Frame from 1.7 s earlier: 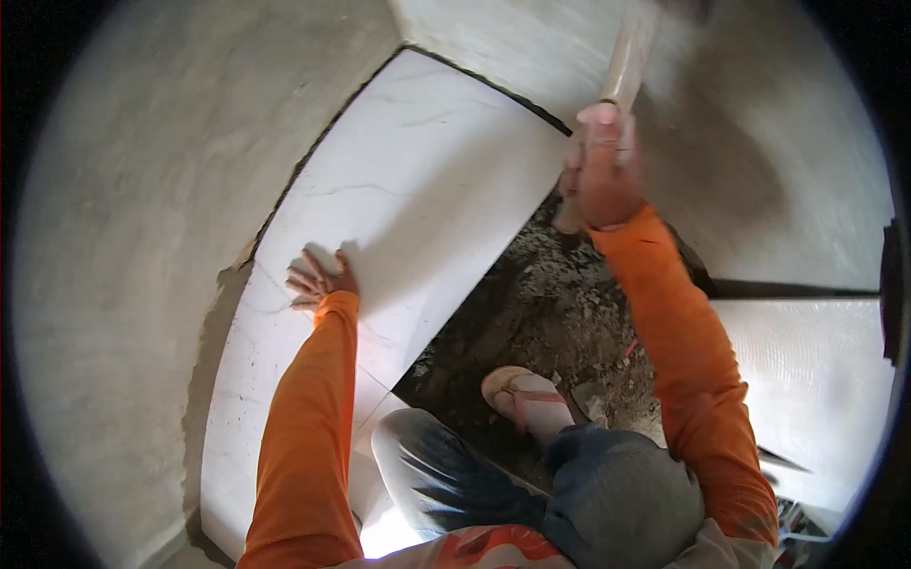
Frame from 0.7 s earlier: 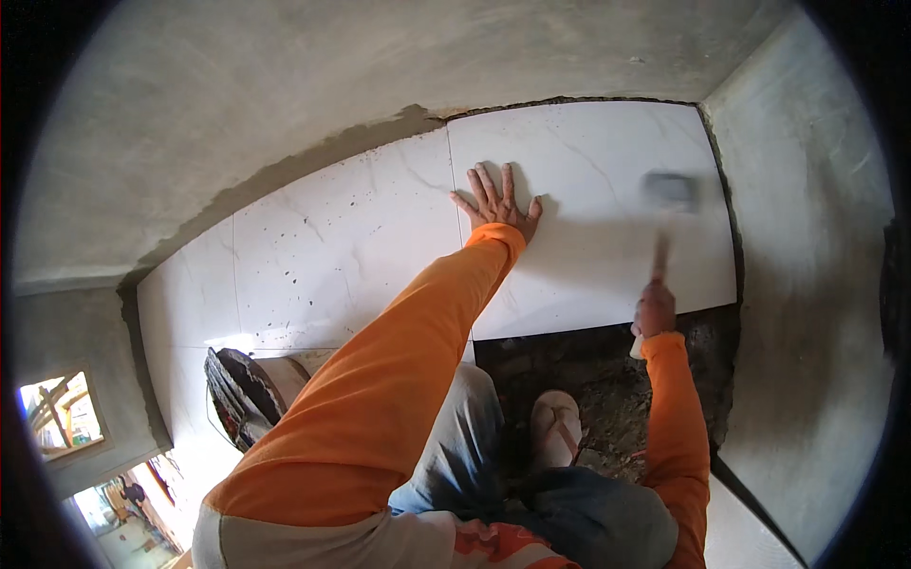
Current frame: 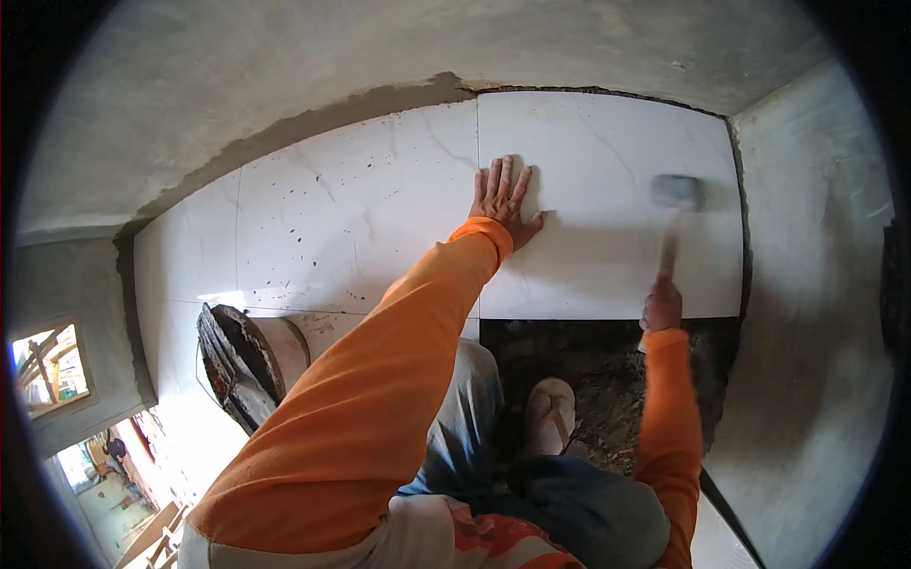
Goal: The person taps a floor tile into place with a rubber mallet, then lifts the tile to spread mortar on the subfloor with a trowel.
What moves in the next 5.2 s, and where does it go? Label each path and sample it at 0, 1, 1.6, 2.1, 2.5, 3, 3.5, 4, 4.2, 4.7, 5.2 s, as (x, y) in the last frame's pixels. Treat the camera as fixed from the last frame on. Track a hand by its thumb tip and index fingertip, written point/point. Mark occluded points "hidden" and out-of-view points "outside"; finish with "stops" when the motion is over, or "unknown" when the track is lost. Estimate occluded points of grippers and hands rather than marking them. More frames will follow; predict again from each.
rubber mallet with wooden handle: (673, 220) (771, 227) (833, 262) (729, 209) (780, 207) (810, 255) (758, 182) (795, 237) (796, 192) (758, 220) (835, 228)
left hand: (541, 214)/(526, 166) (539, 214)/(525, 166) (540, 213)/(526, 164) (538, 168)/(526, 122) (506, 135)/(471, 109) (508, 219)/(483, 176) (507, 229)/(485, 184) (509, 226)/(487, 181) (510, 225)/(488, 180) (509, 226)/(487, 181) (547, 150)/(516, 112)
right hand: (711, 269)/(707, 267) (726, 259)/(723, 260) (753, 262)/(740, 254) (733, 267)/(713, 281) (741, 257)/(721, 270) (749, 248)/(733, 241) (735, 246)/(724, 251) (748, 250)/(724, 249) (735, 253)/(715, 261) (754, 266)/(754, 268) (753, 258)/(740, 257)

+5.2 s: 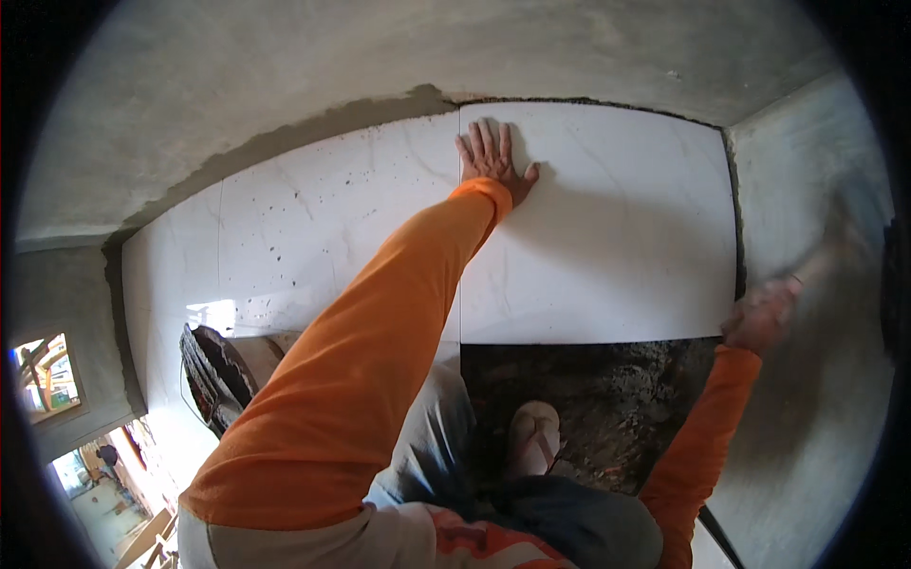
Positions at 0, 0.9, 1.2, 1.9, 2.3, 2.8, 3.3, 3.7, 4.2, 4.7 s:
white marble-pattern floor tile: (601, 220) (601, 220) (601, 220) (601, 220) (601, 220) (601, 220) (601, 220) (601, 220) (601, 220) (624, 221)
rubber mallet with wooden handle: (833, 245) (724, 206) (717, 214) (750, 181) (819, 195) (746, 337) (583, 436) stops
left hand: (532, 164)/(501, 124) (531, 156)/(509, 110) stops
right hand: (746, 276)/(733, 274) (729, 257)/(725, 264) (733, 262)/(733, 268) (749, 232)/(749, 235) (767, 238)/(752, 244) (700, 395)/(683, 406) (550, 482)/(554, 484) (571, 486)/(573, 488) (622, 460)/(622, 456) (614, 297)/(596, 308)

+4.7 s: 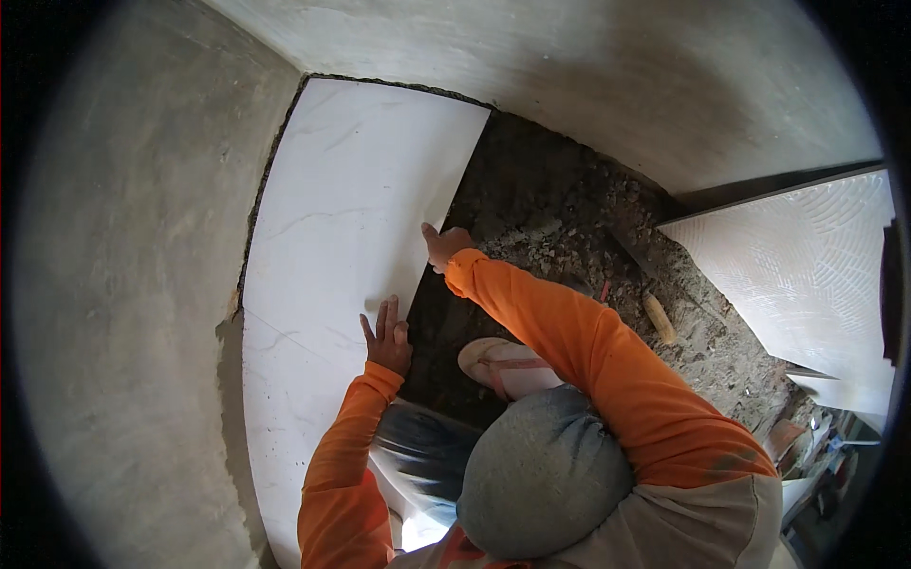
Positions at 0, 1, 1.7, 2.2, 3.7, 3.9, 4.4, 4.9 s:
white marble-pattern floor tile: (359, 202) (359, 199) (356, 211) (350, 227) (274, 399) (256, 387) (244, 422) (220, 418)
left hand: (398, 334)/(401, 327) (401, 335)/(402, 333) (381, 348)/(375, 335) (364, 362)/(331, 371) (288, 550)/(272, 537) (294, 561)/(280, 551) (286, 565)/(274, 556) (218, 514)/(221, 518)
right hand: (425, 230)/(434, 248) (432, 223)/(444, 247) (422, 226)/(435, 233) (430, 230)/(427, 233) (209, 422)/(231, 399) (243, 490)/(238, 435) (194, 478)/(224, 463) (175, 477)/(197, 456)

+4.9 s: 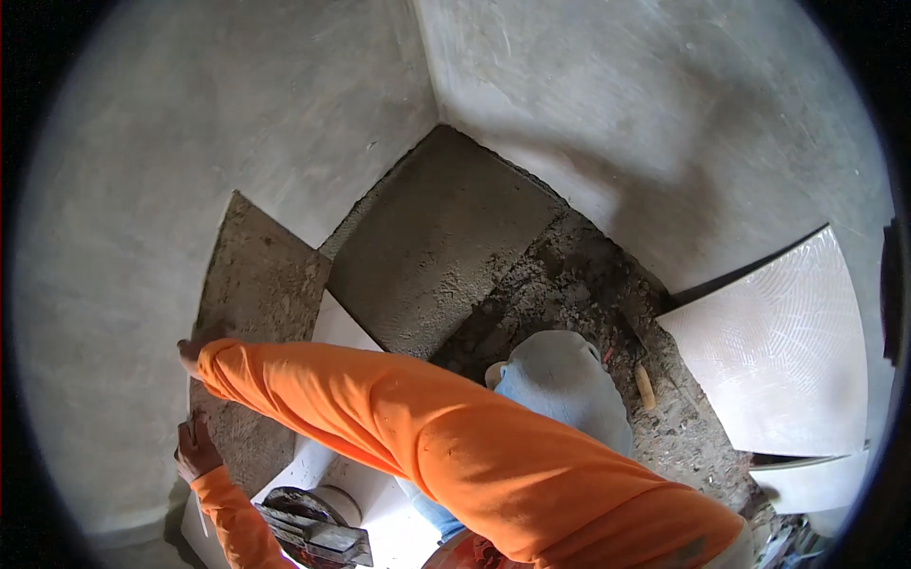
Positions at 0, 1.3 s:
white marble-pattern floor tile: (256, 334) (234, 346)
left hand: (195, 416)/(190, 424) (142, 403)/(143, 411)
right hand: (194, 344)/(220, 348) (529, 326)/(537, 330)

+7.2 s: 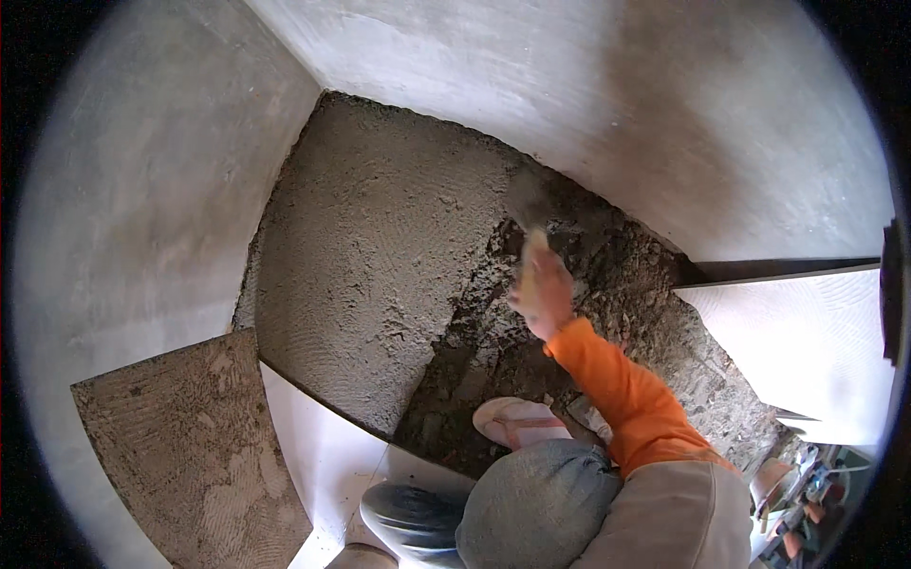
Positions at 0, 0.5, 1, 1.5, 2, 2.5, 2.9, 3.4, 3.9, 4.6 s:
steel trowel with wooden handle: (532, 220) (475, 185) (432, 192) (323, 147) (296, 198) (301, 188) (313, 165) (323, 136) (407, 155) (346, 151)
right hand: (526, 247)/(519, 255) (480, 202)/(476, 215) (446, 224)/(451, 228) (325, 173)/(342, 171) (310, 206)/(326, 213) (320, 180)/(351, 186) (330, 162)/(351, 178) (329, 142)/(338, 155) (410, 175)/(408, 184) (339, 172)/(344, 179)

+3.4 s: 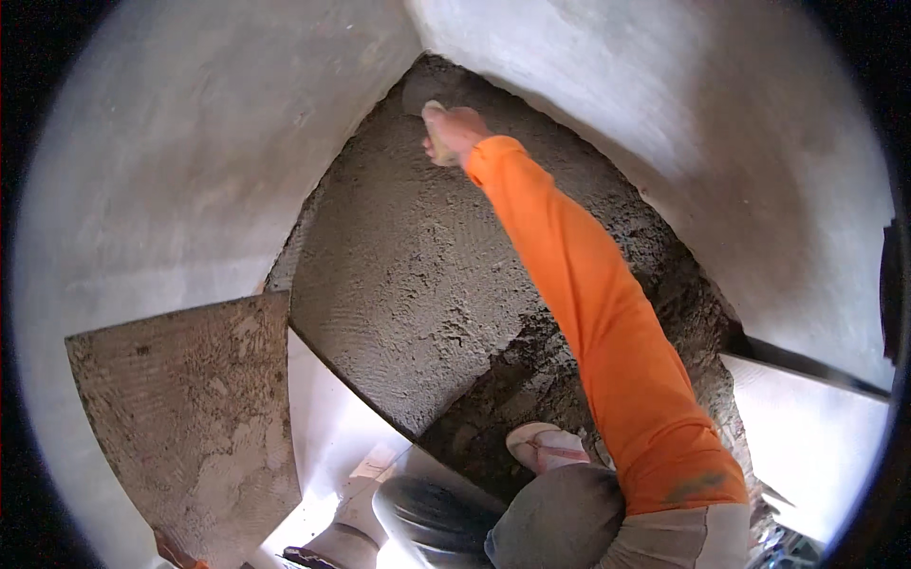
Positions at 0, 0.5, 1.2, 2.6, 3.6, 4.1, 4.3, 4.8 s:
white marble-pattern floor tile: (192, 427) (189, 415) (190, 404) (197, 410) (214, 468) (218, 419) (210, 409) (205, 424)
steel trowel with wooden handle: (427, 102) (522, 152) (462, 130) (640, 276) hidden hidden (673, 436) (673, 436)
left hand: (160, 528)/(153, 521) (155, 501)/(150, 494) (153, 504)/(149, 495) (153, 522)/(149, 511) (178, 537)/(179, 536) (181, 533)/(173, 531) (175, 543)/(171, 540) (181, 558)/(183, 555)
right hand: (423, 109)/(429, 126) (511, 171)/(502, 179) (434, 147)/(435, 155) (631, 298)/(621, 298) (102, 497)/(157, 389) (621, 331)/(634, 300) (687, 386)/(704, 367) (689, 408)/(708, 390)

